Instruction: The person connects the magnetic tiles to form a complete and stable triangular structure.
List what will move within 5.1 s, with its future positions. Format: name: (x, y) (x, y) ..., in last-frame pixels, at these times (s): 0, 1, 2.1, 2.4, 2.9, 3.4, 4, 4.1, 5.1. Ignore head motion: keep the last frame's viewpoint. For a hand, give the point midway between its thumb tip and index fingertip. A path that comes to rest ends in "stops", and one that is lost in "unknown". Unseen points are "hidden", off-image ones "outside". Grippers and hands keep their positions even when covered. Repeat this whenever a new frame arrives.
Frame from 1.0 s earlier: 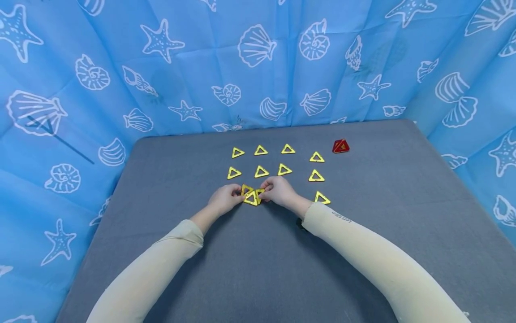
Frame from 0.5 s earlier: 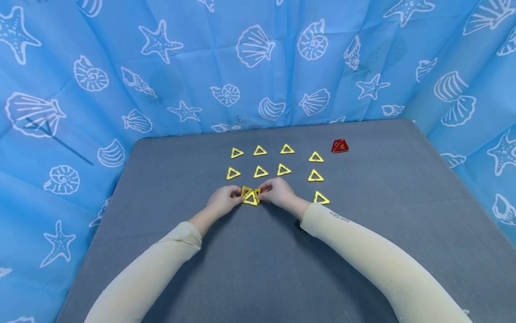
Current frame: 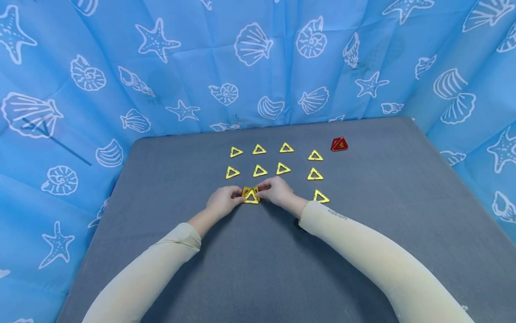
right hand: (261, 191) (257, 192) (259, 191) (260, 191) (260, 193) (274, 185) (302, 182) (307, 183) (324, 195)

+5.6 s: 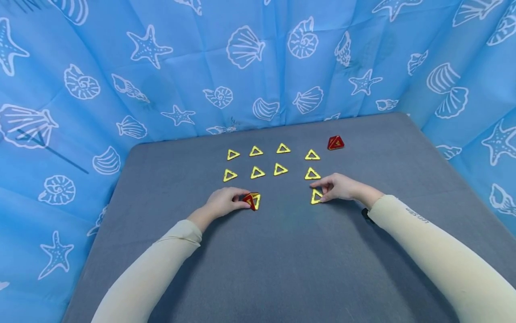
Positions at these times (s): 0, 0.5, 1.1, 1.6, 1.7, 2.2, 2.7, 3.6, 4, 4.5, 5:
yellow triangular magnetic tile: (317, 197) (317, 197) (315, 199) (304, 196) (302, 197) (289, 196) (277, 199) (264, 199) (263, 199) (258, 199) (256, 198)
right hand: (320, 193) (321, 195) (321, 199) (308, 194) (306, 194) (293, 195) (282, 198) (269, 199) (268, 198) (264, 197) (260, 197)

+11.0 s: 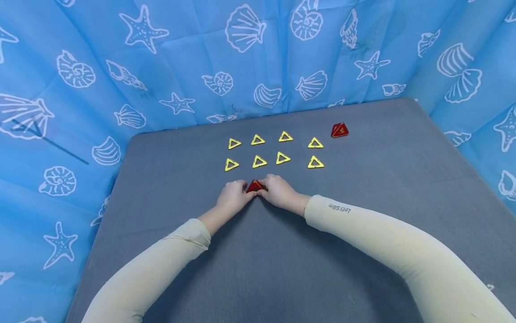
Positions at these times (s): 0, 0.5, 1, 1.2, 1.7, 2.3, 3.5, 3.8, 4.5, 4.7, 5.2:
red and yellow magnetic tile pyramid: (256, 187) (255, 187) (255, 187) (255, 187) (256, 186) (257, 185) (293, 173) (301, 170) (324, 161) (331, 157) (345, 152)
left hand: (258, 192) (261, 191) (260, 192) (260, 191) (259, 189) (261, 187) (297, 175) (304, 172) (325, 163) (332, 160) (344, 155)
right hand: (262, 187) (262, 188) (263, 188) (263, 187) (263, 187) (264, 185) (301, 172) (310, 171) (334, 164) (341, 159) (355, 153)

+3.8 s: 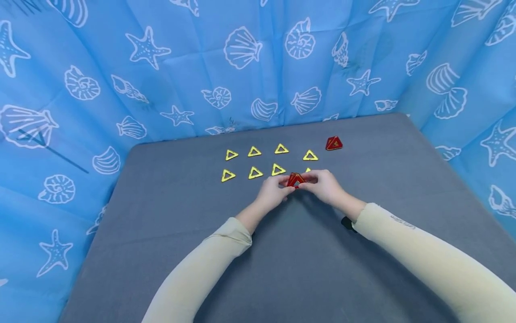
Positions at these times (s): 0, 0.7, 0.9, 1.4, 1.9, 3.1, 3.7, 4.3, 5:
red and yellow magnetic tile pyramid: (295, 180) (317, 171) (325, 168) (338, 163) (342, 159) stops
left hand: (298, 182) (319, 174) (326, 171) (337, 166) (343, 161) (340, 162) (340, 164) (337, 165) (336, 167)
right hand: (304, 181) (327, 175) (334, 170) (348, 164) (351, 160) stops

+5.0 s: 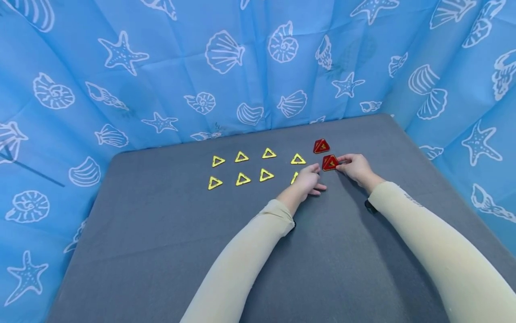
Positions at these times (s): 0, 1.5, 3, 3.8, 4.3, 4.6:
left hand: (324, 170) (246, 183) (208, 189) (209, 184) (209, 179) (211, 178)
right hand: (341, 163) (328, 167) (278, 173) (252, 174) (235, 175) (228, 175)

